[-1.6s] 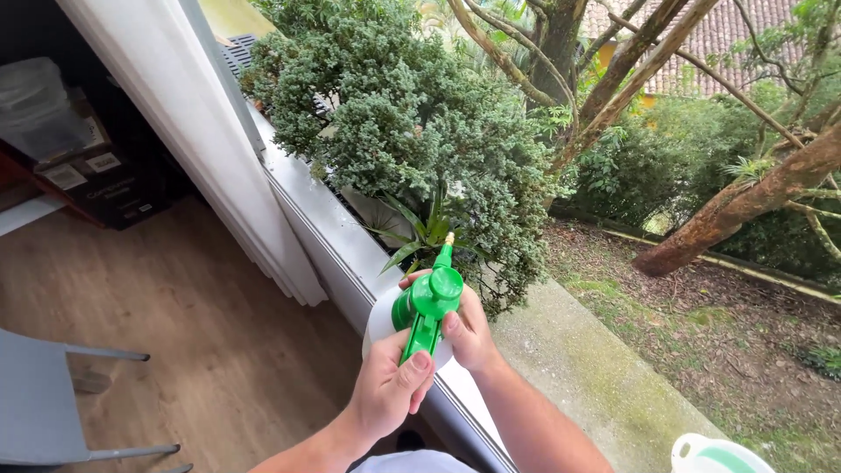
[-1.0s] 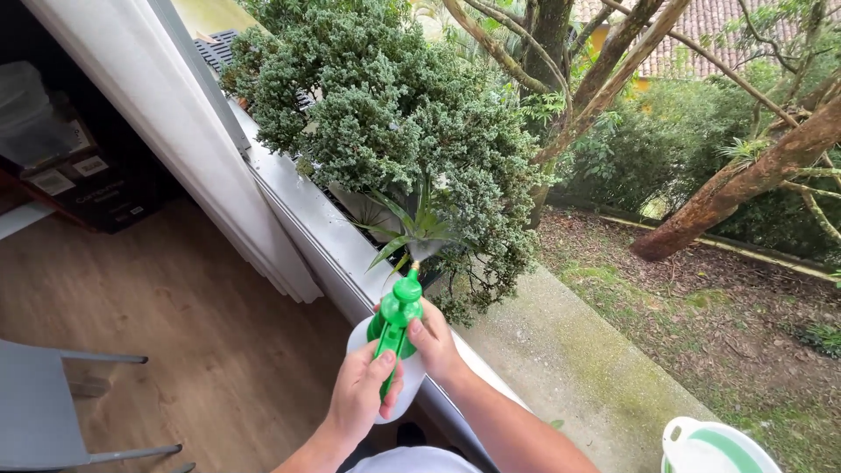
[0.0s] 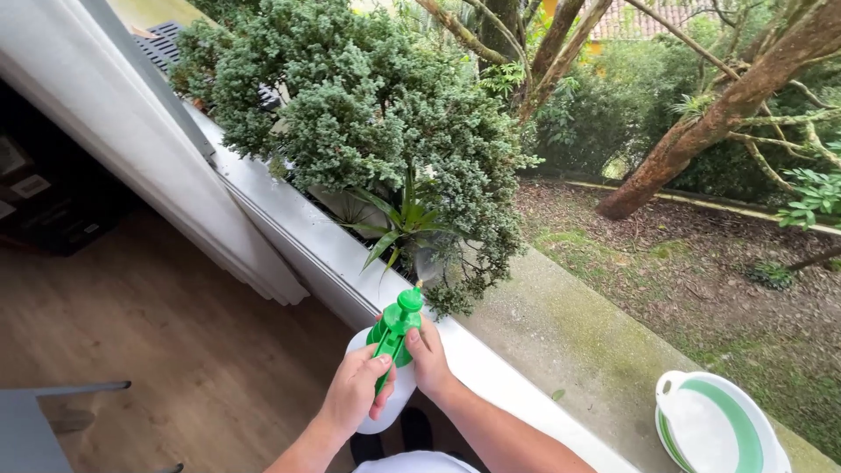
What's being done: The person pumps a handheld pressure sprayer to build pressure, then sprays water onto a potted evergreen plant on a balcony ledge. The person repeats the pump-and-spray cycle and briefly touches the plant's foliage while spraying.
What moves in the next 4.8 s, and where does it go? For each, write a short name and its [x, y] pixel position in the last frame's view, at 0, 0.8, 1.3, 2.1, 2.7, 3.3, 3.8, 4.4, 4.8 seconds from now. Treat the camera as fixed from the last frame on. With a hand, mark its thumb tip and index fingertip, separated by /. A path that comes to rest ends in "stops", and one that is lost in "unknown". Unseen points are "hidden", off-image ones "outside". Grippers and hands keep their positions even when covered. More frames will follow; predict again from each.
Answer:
green and white pressure sprayer: [386, 352] [332, 341] [243, 318] [175, 210] [173, 167] [186, 179] [280, 245] [418, 278] [470, 269]
left hand: [386, 360]/[388, 384] [325, 358]/[332, 384] [224, 324]/[241, 352] [170, 230]/[175, 259] [167, 184]/[172, 209] [164, 187]/[181, 217] [280, 284]/[332, 206] [447, 287]/[442, 259] [477, 275]/[487, 256]
right hand: [411, 331]/[381, 322] [337, 326]/[328, 317] [234, 302]/[248, 299] [169, 193]/[180, 189] [166, 146]/[183, 151] [190, 163]/[208, 169] [267, 227]/[288, 212] [378, 317]/[451, 267] [451, 298]/[486, 262]

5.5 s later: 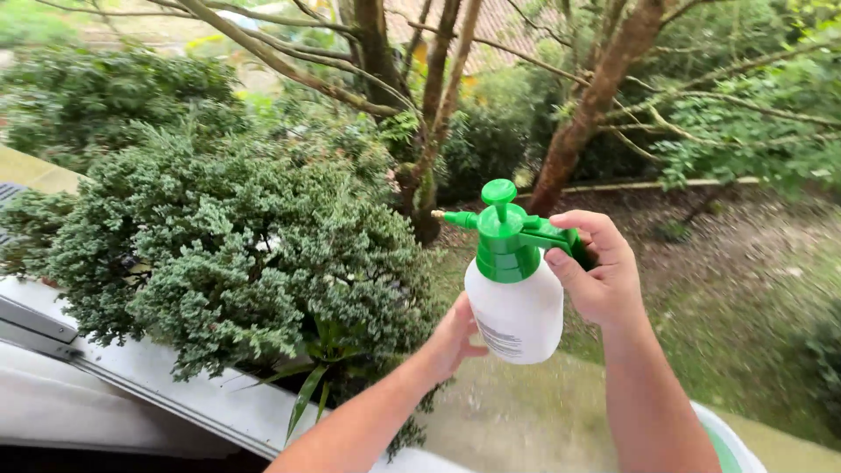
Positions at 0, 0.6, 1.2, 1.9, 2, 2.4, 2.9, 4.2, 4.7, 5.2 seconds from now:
green and white pressure sprayer: [511, 276] [500, 218] [507, 244] [500, 243] [499, 246] [506, 249] [501, 257] [505, 246] [506, 251] [502, 256]
left hand: [472, 283]/[491, 280] [505, 258]/[485, 240] [508, 275]/[494, 279] [502, 270]/[480, 270] [499, 272]/[479, 276] [501, 269]/[489, 282] [502, 279]/[488, 292] [510, 270]/[481, 273] [507, 270]/[487, 282] [510, 279]/[481, 285]
right hand: [552, 254]/[557, 224] [527, 181]/[532, 172] [526, 207]/[526, 201] [522, 209]/[521, 198] [522, 210]/[521, 207] [528, 213]/[530, 211] [520, 219]/[520, 212] [530, 211]/[534, 214] [529, 217]/[531, 214] [524, 223]/[526, 216]

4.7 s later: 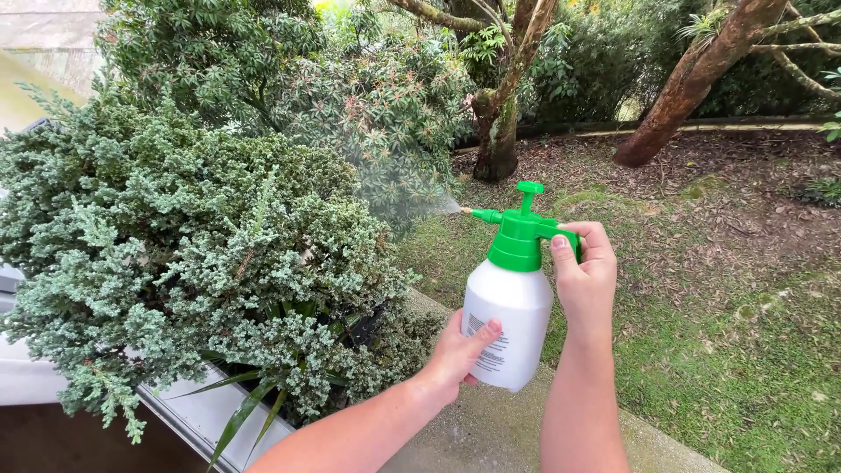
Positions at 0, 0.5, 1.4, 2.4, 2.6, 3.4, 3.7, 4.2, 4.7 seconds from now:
green and white pressure sprayer: [511, 282] [503, 290] [493, 282] [499, 296] [499, 305] [510, 333] [485, 326] [451, 333] [406, 338]
left hand: [500, 318]/[484, 312] [500, 334]/[476, 314] [491, 341]/[455, 297] [488, 338]/[478, 321] [493, 351]/[475, 328] [494, 401]/[472, 325] [464, 399]/[460, 319] [422, 418]/[436, 323] [362, 415]/[411, 330]
right hand: [555, 238]/[558, 233] [546, 245]/[551, 235] [548, 237]/[552, 230] [537, 245]/[543, 234] [543, 258]/[544, 253] [577, 306]/[590, 276] [546, 295]/[554, 273] [503, 301]/[513, 280] [439, 300]/[451, 273]

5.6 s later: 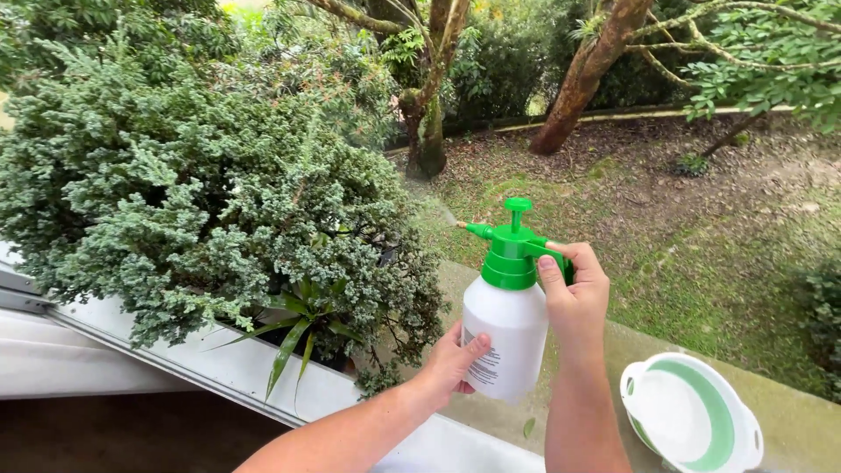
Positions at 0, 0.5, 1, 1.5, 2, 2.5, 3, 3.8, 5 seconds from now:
green and white pressure sprayer: [506, 298] [518, 322] [509, 319] [465, 323] [446, 328] [492, 353] [482, 365] [370, 366] [460, 403]
left hand: [485, 335]/[483, 328] [497, 357]/[493, 346] [485, 367]/[480, 325] [432, 371]/[448, 325] [410, 373]/[436, 329] [457, 384]/[468, 374] [452, 399]/[457, 377] [335, 422]/[365, 358] [422, 423]/[437, 404]
right hand: [544, 258]/[547, 252] [560, 284]/[561, 276] [563, 293]/[570, 265] [498, 296]/[503, 272] [473, 298]/[479, 267] [529, 319]/[537, 287] [519, 333]/[524, 307] [393, 336]/[393, 317] [498, 386]/[509, 360]

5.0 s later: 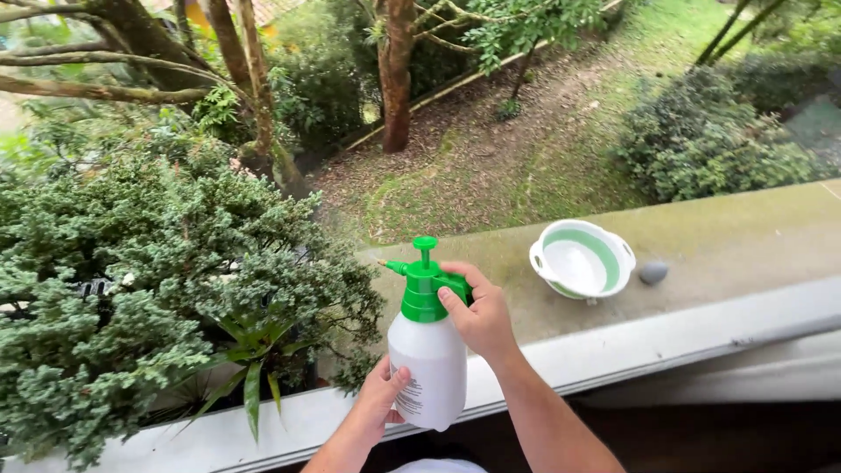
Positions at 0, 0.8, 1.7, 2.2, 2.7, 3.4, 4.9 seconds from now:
green and white pressure sprayer: [426, 331] [290, 457] outside outside outside [532, 297] [512, 282]
left hand: [407, 368]/[413, 355] outside/[293, 452] outside outside outside [537, 312]/[540, 273] [508, 291]/[501, 282]
right hand: [444, 292]/[441, 270] [312, 426]/[319, 401] outside outside outside [542, 310]/[566, 283] [477, 222]/[505, 243]

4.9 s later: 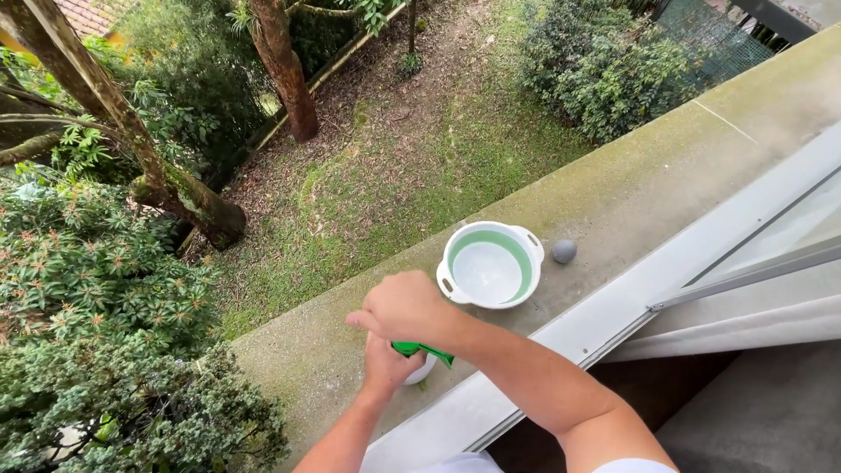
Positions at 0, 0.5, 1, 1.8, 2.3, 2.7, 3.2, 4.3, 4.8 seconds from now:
left hand: [419, 351]/[408, 344] [421, 350]/[408, 332] [427, 348]/[405, 317] [425, 353]/[402, 324] stops
right hand: [347, 316]/[389, 325] [343, 306]/[376, 304] [353, 321]/[378, 320] [333, 309]/[369, 312] [345, 329]/[376, 328] [320, 303]/[368, 299] [342, 324]/[375, 322] [334, 331]/[374, 324] [339, 326]/[375, 321]

